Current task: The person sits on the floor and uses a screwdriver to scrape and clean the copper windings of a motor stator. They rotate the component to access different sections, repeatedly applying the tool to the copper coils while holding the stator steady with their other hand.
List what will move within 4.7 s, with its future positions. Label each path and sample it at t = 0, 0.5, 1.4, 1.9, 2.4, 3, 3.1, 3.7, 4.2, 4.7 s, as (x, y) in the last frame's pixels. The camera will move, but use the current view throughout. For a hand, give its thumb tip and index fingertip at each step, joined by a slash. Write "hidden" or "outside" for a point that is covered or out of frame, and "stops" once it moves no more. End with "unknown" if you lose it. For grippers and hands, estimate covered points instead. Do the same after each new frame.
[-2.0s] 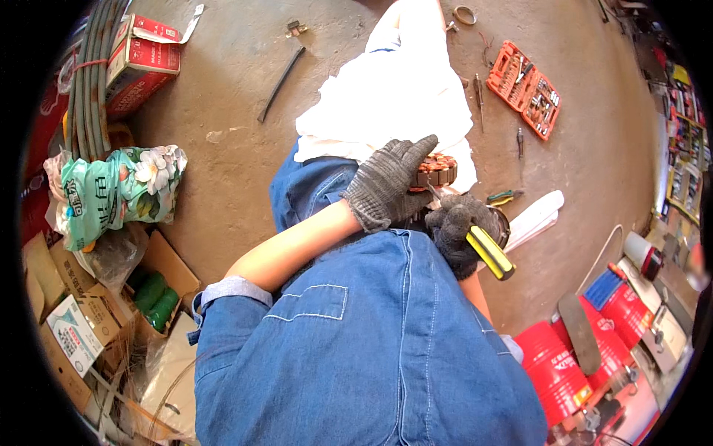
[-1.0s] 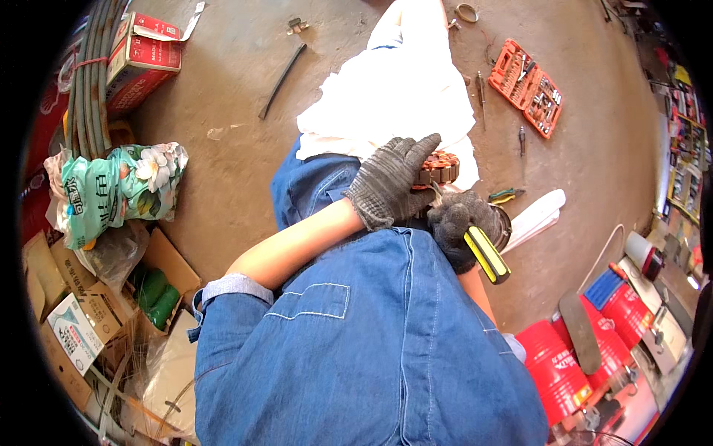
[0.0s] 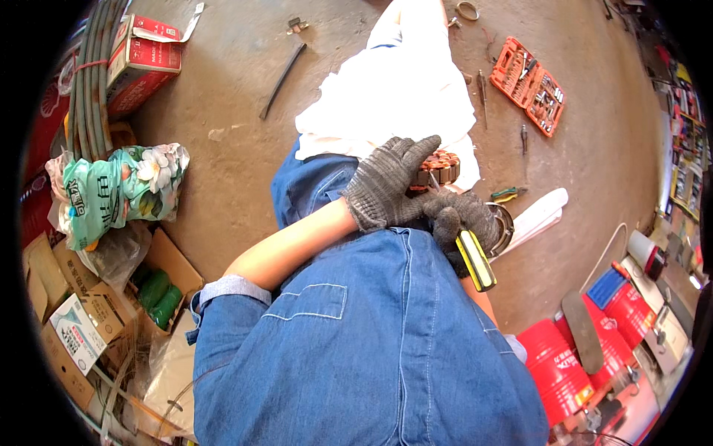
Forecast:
yellow and black flathead screwdriver: (461, 233) (464, 268) (447, 237) (467, 249) (453, 241) (461, 246) (459, 242) (444, 236) (472, 216) (488, 204)
left hand: (432, 199)/(436, 138) (424, 191)/(433, 136) (429, 189)/(437, 142) (426, 195)/(435, 145) (423, 190)/(436, 148) (419, 187)/(431, 147) (418, 186)/(431, 147) (422, 190)/(426, 140) stops
right hand: (436, 206)/(432, 207) (449, 235)/(443, 232) (422, 212)/(423, 210) (439, 230)/(442, 219) (426, 216)/(428, 210) (437, 221)/(437, 218) (436, 220)/(435, 217) (419, 218)/(416, 215) (467, 204)/(451, 191) (491, 185)/(469, 189)

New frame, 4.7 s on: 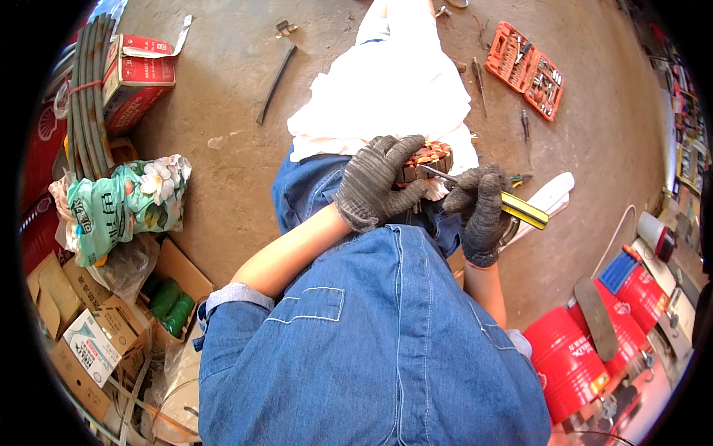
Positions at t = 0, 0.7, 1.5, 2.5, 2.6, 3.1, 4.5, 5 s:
yellow and black flathead screwdriver: (486, 194) (481, 173) (478, 167) (480, 167) (480, 167) (473, 161) stops
right hand: (488, 174)/(466, 180) (483, 155)/(463, 163) (479, 148)/(457, 161) (482, 150)/(461, 156) (482, 148)/(461, 156) (477, 139)/(453, 160) (469, 148)/(452, 159) (473, 146)/(454, 158)

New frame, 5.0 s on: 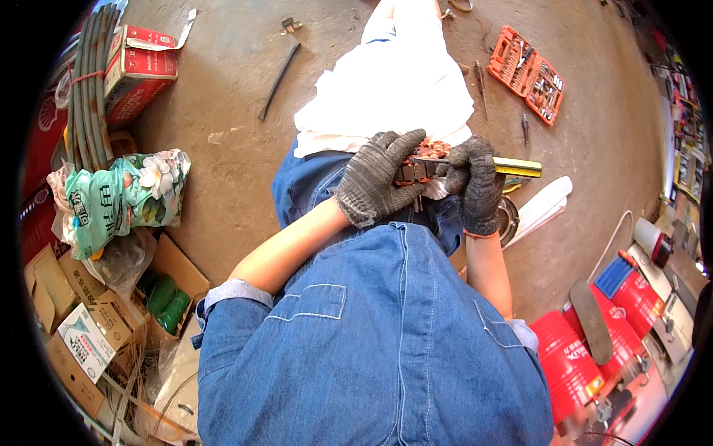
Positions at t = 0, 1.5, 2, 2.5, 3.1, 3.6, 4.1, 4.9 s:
yellow and black flathead screwdriver: (477, 163) (476, 145) (492, 156) (489, 171) (485, 169) (474, 155) (460, 164) (474, 167)
right hand: (476, 147)/(457, 158) (467, 133)/(450, 139) (485, 139)/(466, 141) (471, 152)/(461, 164) (468, 150)/(460, 169) (464, 137)/(456, 160) (444, 146)/(438, 165) (459, 150)/(453, 170)

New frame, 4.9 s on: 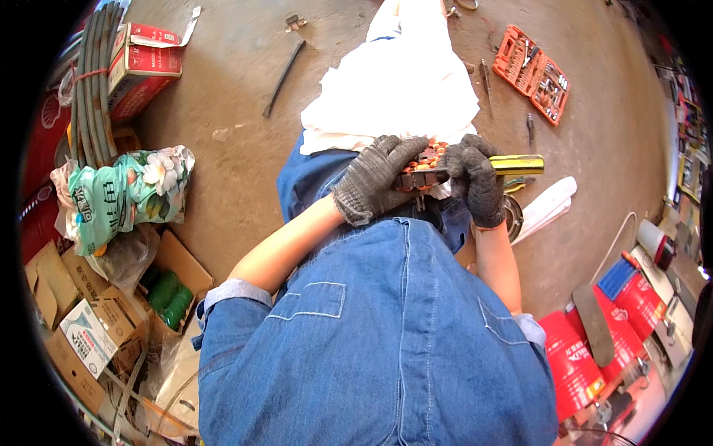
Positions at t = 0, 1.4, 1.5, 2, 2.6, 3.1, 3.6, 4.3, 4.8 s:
motor stator with copper windings: (422, 165) (427, 163) (426, 163) (427, 162) (427, 162) (427, 162) (425, 156) (423, 148) (426, 150)
yellow and black flathead screwdriver: (480, 166) (534, 183) (512, 193) (467, 232) (449, 239) (446, 243) (441, 235) (435, 221) (442, 231)
left hand: (421, 192)/(426, 139) (421, 193)/(435, 147) (421, 194)/(434, 146) (413, 197)/(425, 146) (413, 197)/(428, 146) (414, 195)/(427, 145) (414, 187)/(423, 138) (414, 175)/(417, 129) (417, 178)/(422, 130)
right hand: (465, 149)/(459, 169) (527, 159)/(511, 170) (499, 170)/(490, 175) (444, 227)/(448, 219) (431, 234)/(429, 223) (431, 236)/(424, 224) (425, 229)/(418, 221) (418, 214)/(414, 207) (425, 220)/(419, 216)

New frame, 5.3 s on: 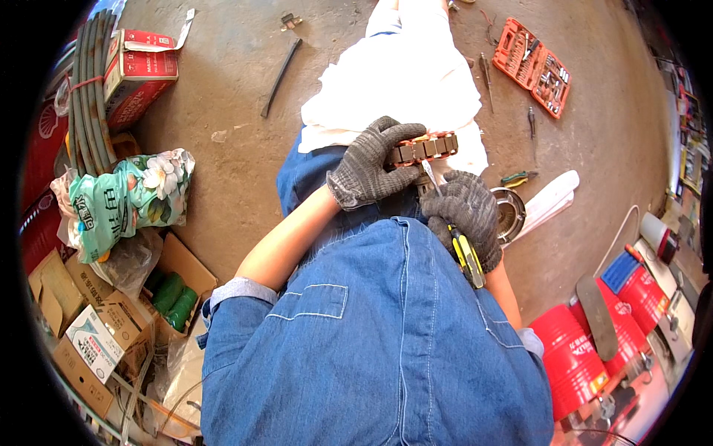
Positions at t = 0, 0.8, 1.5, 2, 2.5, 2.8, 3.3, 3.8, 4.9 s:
yellow and black flathead screwdriver: (452, 226) (468, 217) (454, 225) (458, 228) (461, 224) (460, 223) (437, 223) (442, 229) (445, 237)
left hand: (416, 174)/(420, 128) (419, 178)/(421, 130) (425, 179)/(419, 132) (423, 188)/(421, 133) (422, 189)/(421, 133) (423, 194)/(420, 134) (419, 185)/(416, 129) (417, 183)/(418, 130) (414, 207)/(419, 135)
right hand: (428, 217)/(427, 209) (439, 213)/(434, 205) (424, 214)/(428, 213) (429, 219)/(425, 214) (431, 213)/(425, 210) (426, 214)/(421, 214) (415, 211)/(419, 208) (417, 219)/(419, 215) (415, 226)/(416, 219)

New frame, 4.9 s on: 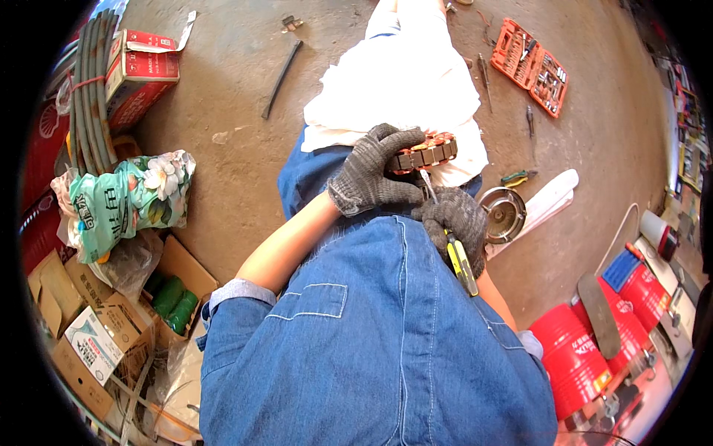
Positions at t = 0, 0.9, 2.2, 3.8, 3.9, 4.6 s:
motor stator with copper windings: (423, 152) (426, 155) (424, 154) (414, 131) (414, 130) (421, 145)
yellow and black flathead screwdriver: (448, 233) (445, 238) (435, 222) (433, 200) (433, 200) (447, 189)
left hand: (416, 204)/(421, 133) (420, 212)/(424, 139) (412, 187)/(421, 135) (405, 158)/(398, 115) (405, 158)/(398, 115) (411, 170)/(411, 126)
right hand: (418, 223)/(418, 215) (419, 232)/(421, 225) (411, 215)/(417, 210) (400, 203)/(411, 169) (400, 203)/(409, 168) (416, 176)/(416, 166)

